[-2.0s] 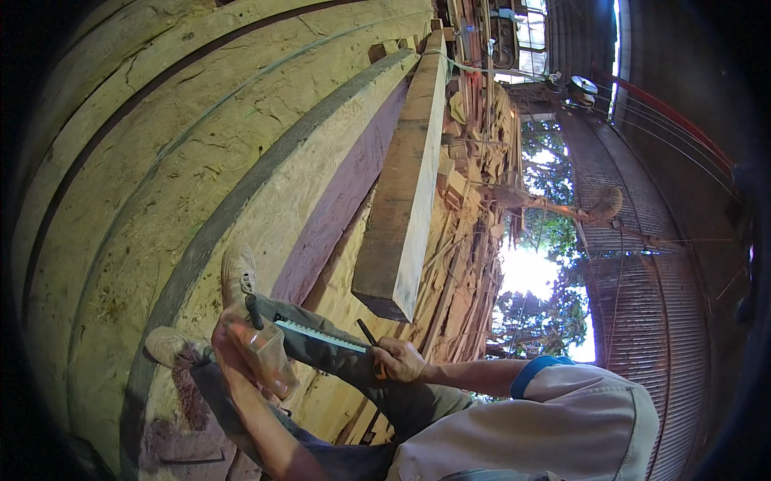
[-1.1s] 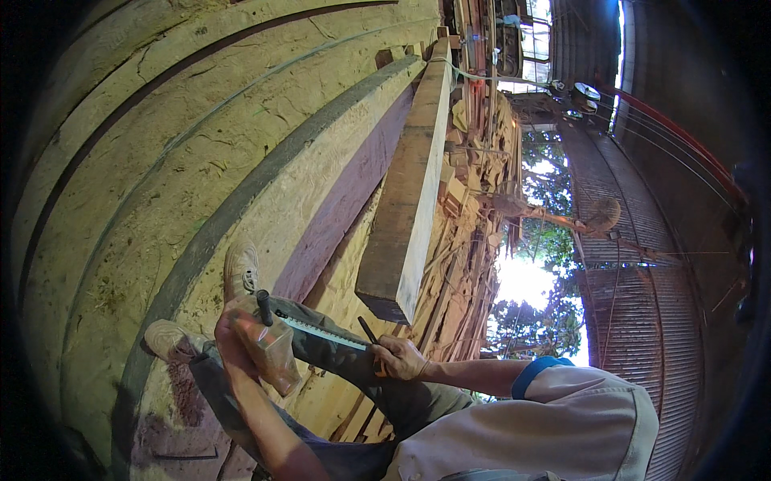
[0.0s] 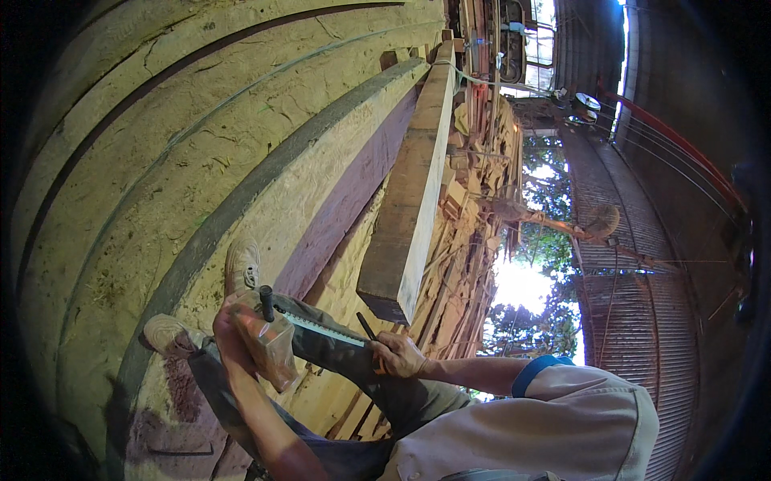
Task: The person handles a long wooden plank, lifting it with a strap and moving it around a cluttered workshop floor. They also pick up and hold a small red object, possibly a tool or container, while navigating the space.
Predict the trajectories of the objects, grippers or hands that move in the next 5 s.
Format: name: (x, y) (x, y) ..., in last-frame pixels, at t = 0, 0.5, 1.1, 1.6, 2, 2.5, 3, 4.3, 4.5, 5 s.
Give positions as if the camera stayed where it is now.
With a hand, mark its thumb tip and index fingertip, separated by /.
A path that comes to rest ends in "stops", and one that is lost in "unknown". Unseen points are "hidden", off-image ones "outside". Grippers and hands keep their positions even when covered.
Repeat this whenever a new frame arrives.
red remote control in plastic wrap: (267, 346) (237, 403) (50, 265) (279, 28) (298, 35) (288, 72) (281, 77) outside outside outside
yellow and black tape measure: (378, 361) (433, 336) (425, 223) (484, 184) (458, 137) (461, 139) (458, 138) (422, 139) (422, 120) (438, 88)
black marker pen: (366, 327) (427, 306) (422, 202) (480, 172) (451, 129) (451, 133) (450, 133) (422, 125) (422, 107) (436, 83)
left hand: (235, 304)/(242, 304) (186, 350)/(222, 339) unknown
right hand: (374, 342)/(381, 351) (431, 328)/(433, 337) (426, 215)/(422, 222) (484, 179)/(484, 185) (457, 135)/(460, 139) (459, 137)/(463, 141) (457, 136)/(460, 140) (423, 125)/(417, 132) (426, 108)/(418, 116) (441, 81)/(433, 89)

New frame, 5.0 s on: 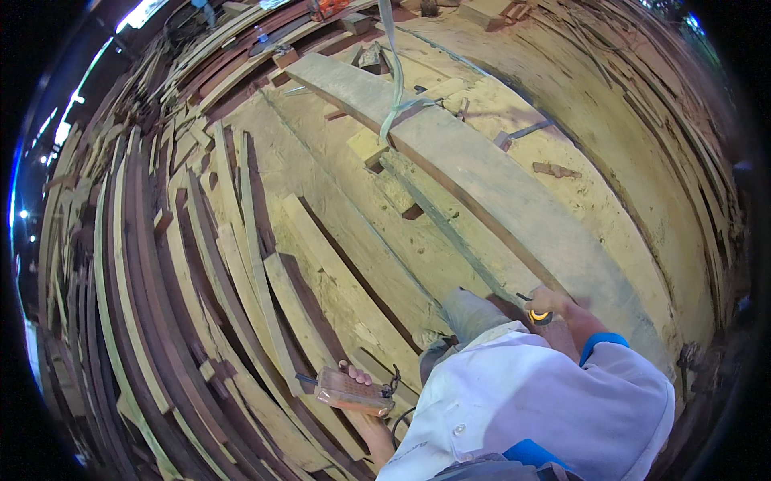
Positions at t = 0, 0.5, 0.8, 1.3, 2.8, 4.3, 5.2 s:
red remote control in plastic wrap: (353, 393) (282, 296) (248, 224) (228, 151) (288, 48) (276, 43) (364, 1)
yellow and black tape measure: (540, 316) (466, 255) (405, 163) (391, 173) (405, 115) (337, 83) (391, 32)
black marker pen: (524, 298) (445, 193) (398, 142) hidden (403, 126) (355, 84) (399, 27)
pale green lifting strap: (396, 106) (396, 106) (396, 106) (396, 106) (417, 88) (416, 76) (416, 76)
left hand: (324, 382)/(342, 365) (267, 276)/(283, 266) (242, 206)/(256, 200) (231, 140)/(241, 135) (298, 51)/(300, 53) (284, 38)/(291, 40) outside/(379, 7)
right hand: (527, 307)/(532, 301) (455, 246)/(456, 247) (393, 142)/(396, 148) (384, 155)/(387, 160) (417, 110)/(418, 113) (346, 69)/(349, 77) (403, 19)/(397, 23)

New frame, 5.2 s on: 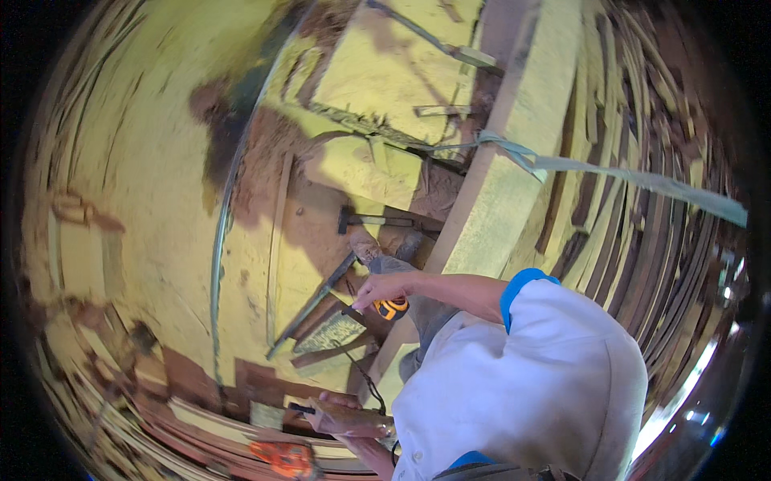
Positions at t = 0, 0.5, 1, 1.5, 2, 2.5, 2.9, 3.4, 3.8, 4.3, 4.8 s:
red remote control in plastic wrap: (351, 421) (258, 269) (280, 161) (303, 143) (371, 98) (319, 37) (312, 56) (346, 65) (357, 63) (370, 53) (370, 53)
yellow and black tape measure: (390, 307) (428, 261) (383, 277) (403, 248) (399, 194) (295, 148) (357, 103) (386, 80) (401, 76) stops
black marker pen: (349, 309) (406, 221) (392, 238) (399, 198) (407, 154) (330, 131) (381, 103) (399, 81) (407, 78) stops
pale green lifting strap: (548, 162) (548, 162) (548, 162) (548, 162) (548, 162) (548, 162) (548, 162) (548, 162) (548, 162) (523, 123) (523, 115)
left hand: (308, 406)/(319, 391) (224, 230)/(256, 232) (273, 100)/(297, 119) (314, 83)/(324, 109) (387, 85)/(388, 88) (339, 36)/(350, 35) (325, 46)/(329, 46) (354, 59)/(353, 54) (366, 57)/(363, 53) (379, 49)/(381, 47) (379, 50)/(383, 48)
right hand: (357, 308)/(367, 314) (409, 229)/(401, 239) (394, 248)/(381, 249) (405, 221)/(395, 224) (403, 170)/(391, 173) (332, 150)/(323, 154) (376, 105)/(364, 113) (390, 80)/(393, 91) (522, 228)/(515, 230) (510, 159)/(507, 163) (515, 158)/(515, 161)

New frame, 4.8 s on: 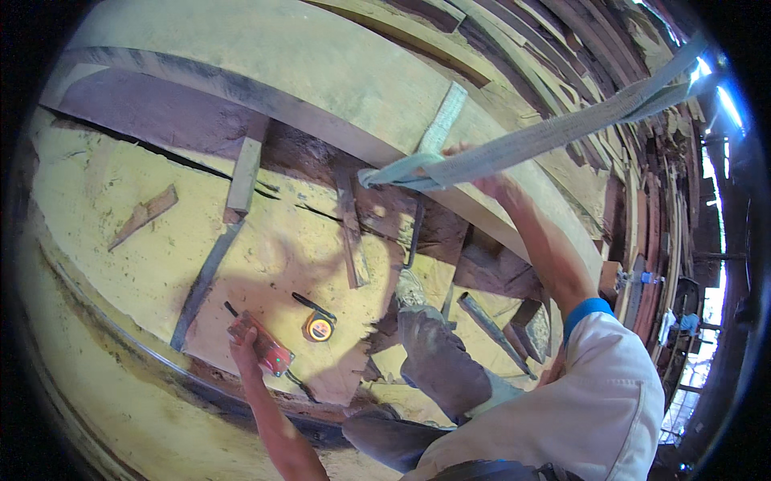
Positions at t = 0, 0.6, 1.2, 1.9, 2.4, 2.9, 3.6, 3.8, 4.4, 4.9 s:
pale green lifting strap: (452, 170) (452, 165) (460, 182) (433, 168) (415, 143) (431, 171) (429, 164) (430, 185) (459, 216) (439, 223)
left hand: (254, 331)/(243, 317) (253, 328)/(224, 328) (444, 224)/(440, 202) (380, 204)/(374, 196) (370, 182)/(362, 175) (385, 206)/(376, 199) (380, 215)/(370, 203) (380, 229)/(371, 215) (436, 242)/(432, 232) (437, 244)/(414, 215)
right hand: (458, 154)/(449, 145) (458, 67)/(448, 71) (455, 86)/(443, 85) (471, 74)/(457, 73) (476, 100)/(471, 104) (459, 91)/(464, 98) (455, 97)/(449, 100) (451, 87)/(442, 90) (449, 89)/(439, 94) (458, 101)/(451, 102)

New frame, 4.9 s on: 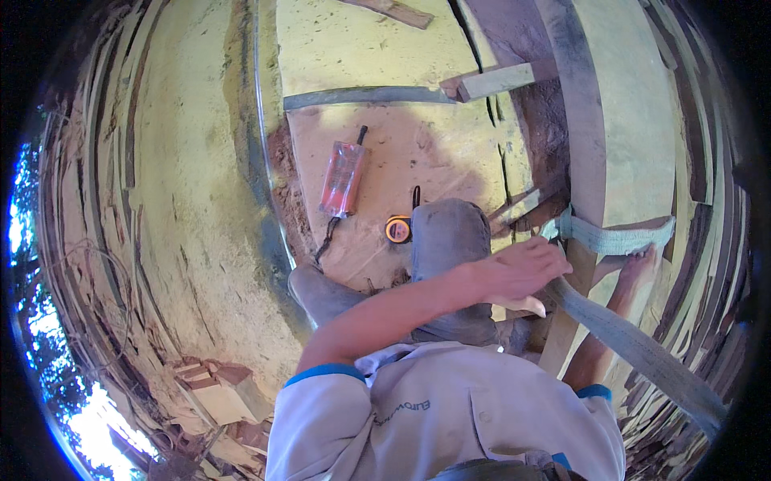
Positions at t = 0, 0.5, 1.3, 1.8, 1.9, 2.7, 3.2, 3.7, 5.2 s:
red remote control in plastic wrap: (345, 179) (346, 166) (316, 438) outside outside outside outside outside outside
pale green lifting strap: (576, 301) outside stops
left hand: (545, 303)/(564, 269) (354, 192)/(327, 171) (262, 411)/(263, 365) (217, 330)/(222, 327) (215, 326)/(221, 323) (216, 327)/(221, 325) (213, 328)/(221, 324) (227, 331)/(232, 328) (229, 337)/(234, 330)
right hand: (653, 246)/(649, 240) (538, 291)/(532, 292) (346, 447)/(360, 415) outside outside outside outside outside outside

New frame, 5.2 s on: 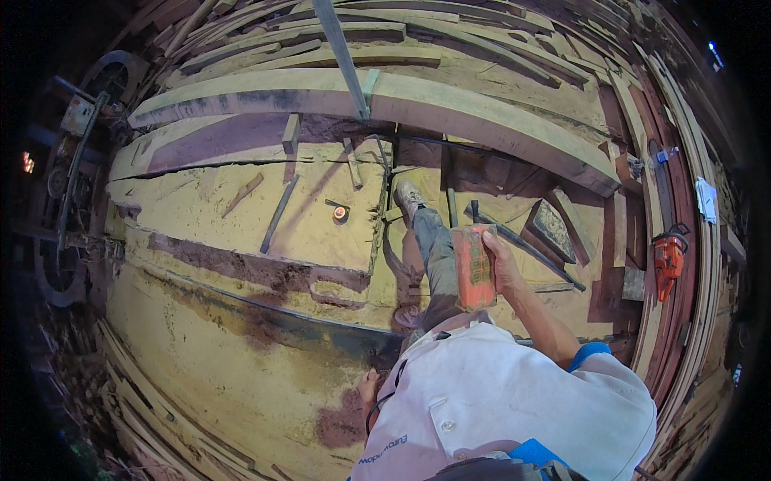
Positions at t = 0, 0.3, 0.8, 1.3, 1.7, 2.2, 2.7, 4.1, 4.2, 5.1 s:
red remote control in plastic wrap: (473, 267) (474, 265) (473, 268) (472, 265) (473, 263) (469, 262) (466, 260) (469, 253) stops
left hand: (371, 369)/(373, 369) (373, 370)/(375, 371) (374, 367)/(376, 368) (376, 368)/(380, 370) (374, 368)/(379, 369) (372, 365)/(376, 366) (371, 364)/(376, 366) (362, 362)/(412, 338) (362, 317)/(386, 298) (350, 332)/(352, 329)
right hand: (487, 233)/(473, 232) (487, 232)/(473, 231) (483, 234)/(471, 234) (481, 230)/(468, 230) (482, 228)/(468, 228) (478, 227)/(466, 227) (473, 225)/(462, 226) (481, 223)/(465, 224) (485, 219)/(472, 217) (480, 217)/(470, 214)

